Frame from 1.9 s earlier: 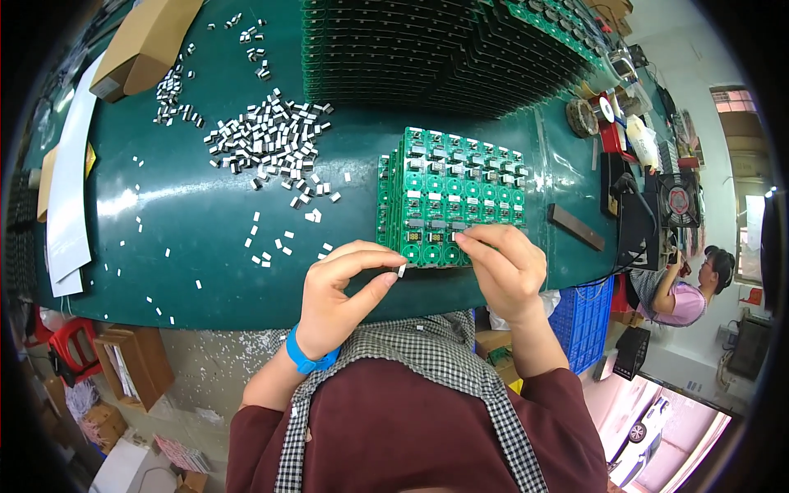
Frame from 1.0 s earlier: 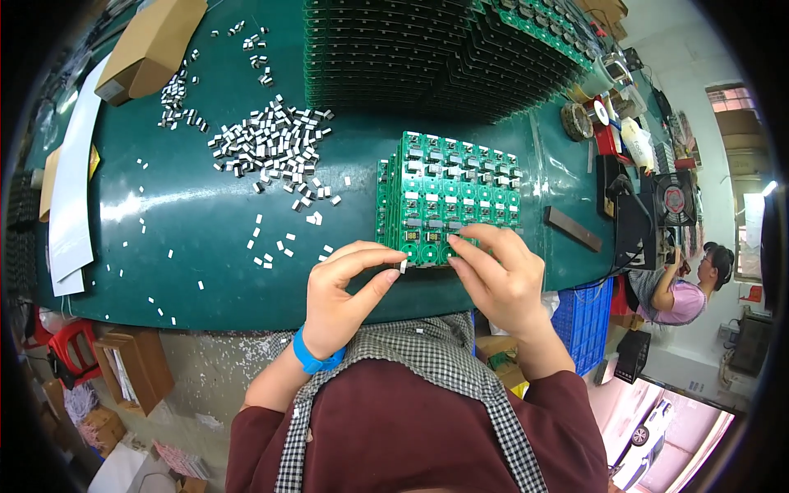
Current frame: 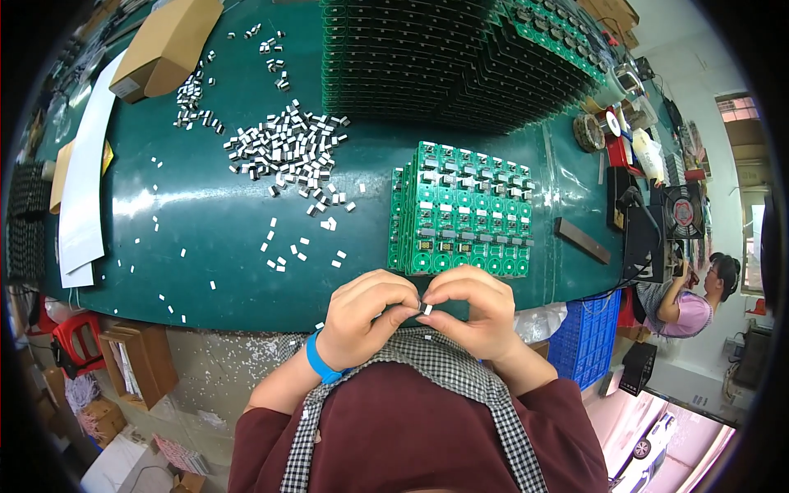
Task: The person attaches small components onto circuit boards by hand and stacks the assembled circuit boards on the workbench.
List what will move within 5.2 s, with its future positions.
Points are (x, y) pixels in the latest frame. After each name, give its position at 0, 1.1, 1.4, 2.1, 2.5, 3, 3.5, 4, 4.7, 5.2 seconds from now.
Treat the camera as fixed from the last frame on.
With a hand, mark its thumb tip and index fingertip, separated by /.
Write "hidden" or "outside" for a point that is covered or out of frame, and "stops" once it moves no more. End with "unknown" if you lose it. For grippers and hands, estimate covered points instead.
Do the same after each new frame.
small black and white component: (425, 308) (430, 304) (430, 318) (428, 315) (473, 295) (484, 251) stops
small black and white component: hidden hidden hidden hidden hidden (311, 221) (374, 261) (422, 296) (432, 308) (430, 309)
left hand: (416, 308)/(413, 300) (415, 305)/(418, 295) (418, 315)/(417, 306) (418, 316)/(423, 300) (405, 312)/(401, 308) (311, 227)/(306, 214) (370, 271)/(371, 255) (411, 304)/(415, 280) (419, 310)/(418, 301) (418, 308)/(422, 295)
right hand: (419, 318)/(426, 298) (427, 306)/(437, 294) (422, 318)/(431, 304) (426, 317)/(434, 309) (462, 300)/(471, 285) (490, 258)/(493, 249) (486, 256)/(488, 248) (428, 308)/(428, 288) (429, 318)/(432, 296) (428, 314)/(435, 300)

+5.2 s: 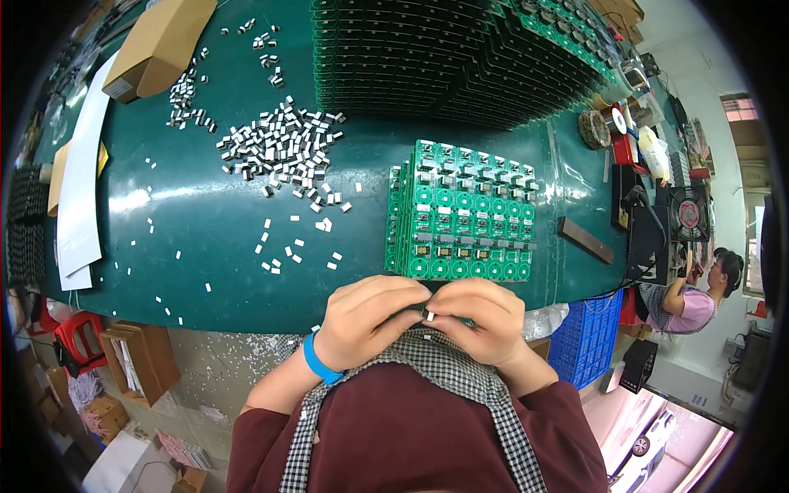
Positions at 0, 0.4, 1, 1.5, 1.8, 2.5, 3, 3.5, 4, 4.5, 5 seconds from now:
small black and white component: (428, 316) (431, 315) (433, 331) (433, 326) (490, 275) (500, 254) stops
small black and white component: hidden hidden hidden hidden hidden (354, 218) (418, 293) (436, 319) (436, 328) (443, 321) (443, 313)
left hand: (416, 313)/(419, 300) (419, 311)/(421, 300) (410, 331)/(422, 319) (418, 323)/(427, 312) (384, 288)/(381, 275) (344, 224)/(346, 213) (407, 298)/(410, 285) (424, 325)/(427, 312) (424, 322)/(423, 315) (433, 320)/(439, 302) (426, 312)/(427, 303)
right hand: (426, 320)/(433, 306) (430, 315)/(437, 304) (426, 332)/(432, 319) (432, 325)/(437, 320) (486, 282)/(495, 274) (506, 261)/(509, 251) (501, 269)/(505, 254) (441, 324)/(435, 305) (429, 327)/(436, 314) (440, 321)/(446, 309) (443, 313)/(449, 305)

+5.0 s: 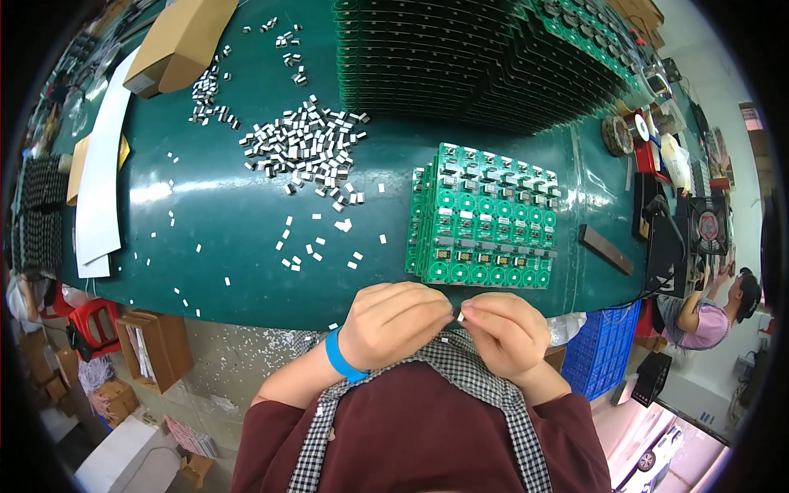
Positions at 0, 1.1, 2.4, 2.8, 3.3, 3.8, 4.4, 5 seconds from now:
green circuit board panel: (494, 214) (494, 214) (494, 214) (494, 214) (494, 214) (493, 219) (533, 235) (637, 43)
small black and white component: (459, 317) (536, 262) (536, 262) (536, 262) (536, 262) (536, 262) hidden hidden
small black and white component: hidden (421, 292) (451, 322) (479, 328) (544, 264) (539, 263) hidden hidden
left hand: (442, 315)/(444, 306) (409, 299)/(415, 269) (439, 326)/(446, 312) (440, 334)/(435, 331) (417, 284)/(414, 259) (428, 281)/(412, 268) (455, 320)/(439, 305) (403, 243)/(394, 196)
right hand: (459, 316)/(465, 309) (481, 320)/(496, 288) (452, 326)/(459, 315) (481, 322)/(491, 313) (549, 271)/(554, 263) (566, 259)/(570, 243) (597, 244)/(594, 224) (681, 92)/(671, 79)

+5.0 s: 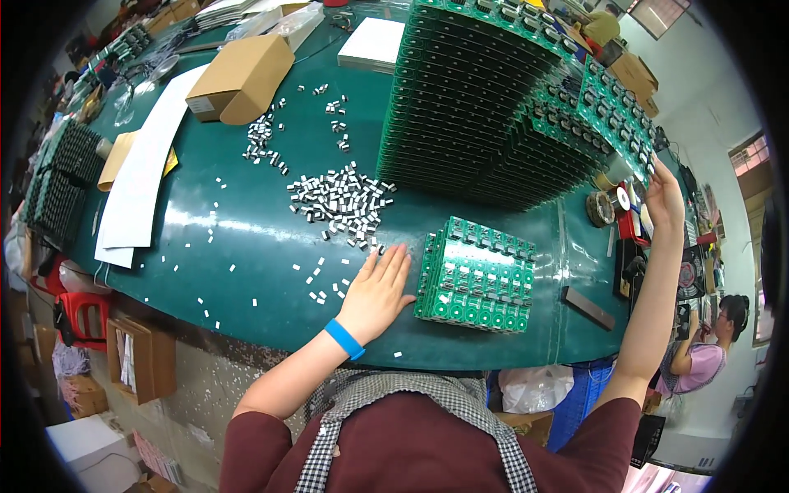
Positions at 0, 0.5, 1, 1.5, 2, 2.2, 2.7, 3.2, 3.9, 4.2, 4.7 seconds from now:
green circuit board panel: (616, 121) (594, 117) (599, 113) (582, 118) (573, 117) stops
bunch of black and white components: (341, 201) (341, 201) (341, 201) (341, 201) (341, 201) (341, 201) (341, 201) (341, 201) (341, 201) (339, 199) (334, 248)
left hand: (410, 297)/(407, 255) (369, 309)/(372, 272) (347, 310)/(347, 279) (363, 302)/(363, 259) (313, 345)/(323, 331) (304, 298)/(293, 258) (259, 354)/(260, 350) (228, 352)/(222, 348) (298, 311)/(292, 286) (370, 208)/(354, 174) (353, 265)/(356, 247)
right hand: (653, 157)/(645, 148) (635, 143)/(627, 135) (638, 137)/(630, 130) (616, 132)/(608, 126) (638, 132)/(635, 129) (410, 368)/(412, 323) (323, 331)/(353, 284) (329, 272)/(343, 238) (330, 400)/(315, 393) (348, 387)/(356, 385) (415, 387)/(401, 384)

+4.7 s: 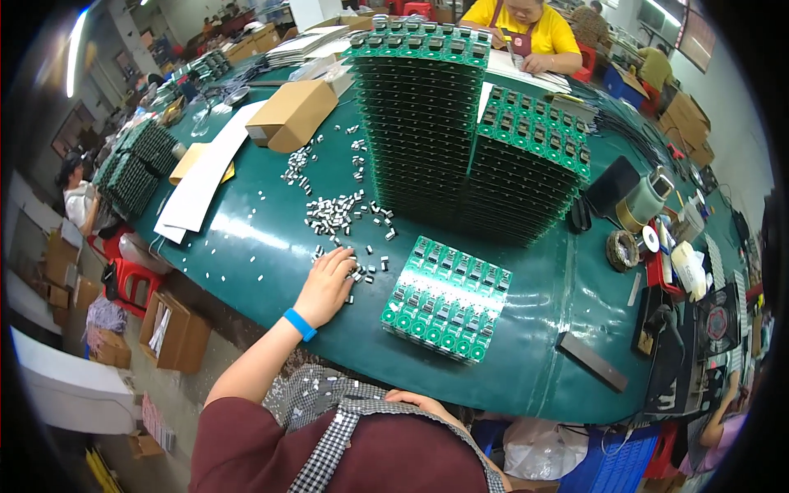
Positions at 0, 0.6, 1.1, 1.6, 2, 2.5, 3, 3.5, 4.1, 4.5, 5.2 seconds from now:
small black and white component: hidden hidden hidden hidden (360, 292) (358, 307) (363, 348) (363, 341) (362, 349) (364, 343) (424, 263)
bunch of black and white components: (339, 265) (339, 277) (339, 277) (323, 267) (307, 257) stops
left hand: (350, 281)/(354, 265) (393, 242)/(396, 220) (377, 230)/(380, 211) (381, 297)/(394, 266) (357, 299)/(361, 288) (357, 313)/(368, 303) (360, 353)/(370, 350) (360, 348)/(362, 336) (362, 357)/(369, 339) (362, 348)/(366, 333) (351, 289)/(354, 285)
right hand: (389, 411)/(378, 405) (395, 409)/(388, 400) (371, 393)/(362, 388) (374, 406)/(368, 399) (371, 400)/(366, 387) (365, 324)/(375, 301) (364, 356)/(368, 343) (360, 354)/(372, 339) (364, 361)/(371, 347) (369, 353)/(373, 340) (438, 276)/(432, 263)

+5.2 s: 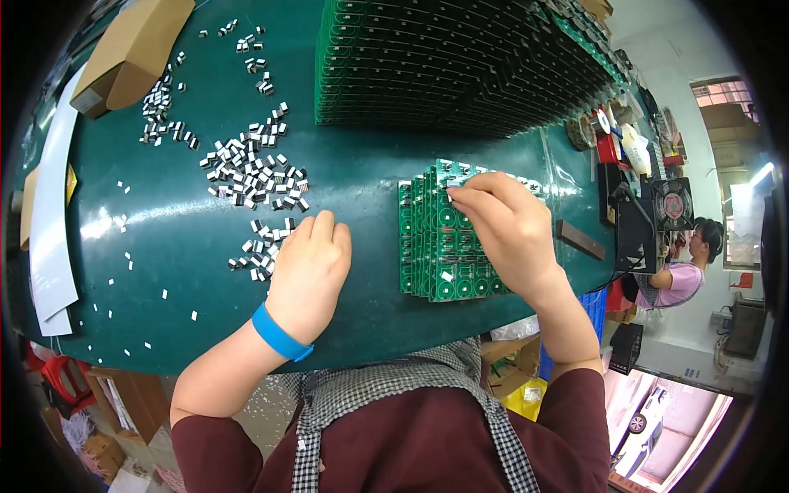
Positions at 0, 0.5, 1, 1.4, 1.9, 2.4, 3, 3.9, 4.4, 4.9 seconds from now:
small black and white component: hidden hidden (408, 280) (415, 288) (425, 309) (427, 334) (428, 320) (467, 198) stops
small black and white component: hidden hidden hidden hidden hidden hidden hidden hidden (385, 262) (422, 304)
left hand: (327, 255)/(333, 249) (346, 252)/(358, 233) (398, 283)/(404, 237) (404, 296)/(409, 259) (407, 308)/(411, 300) (404, 328)/(410, 318) (409, 319)/(421, 302) (341, 257)/(344, 242) (382, 273)/(386, 212) (404, 314)/(416, 277)
right hand: (466, 206)/(460, 192) (464, 208)/(455, 194) (412, 283)/(420, 274) (423, 287)/(424, 280) (423, 305)/(433, 296) (420, 327)/(429, 314) (428, 318)/(435, 307) (478, 208)/(475, 195) (427, 293)/(431, 257) (425, 307)/(429, 296)

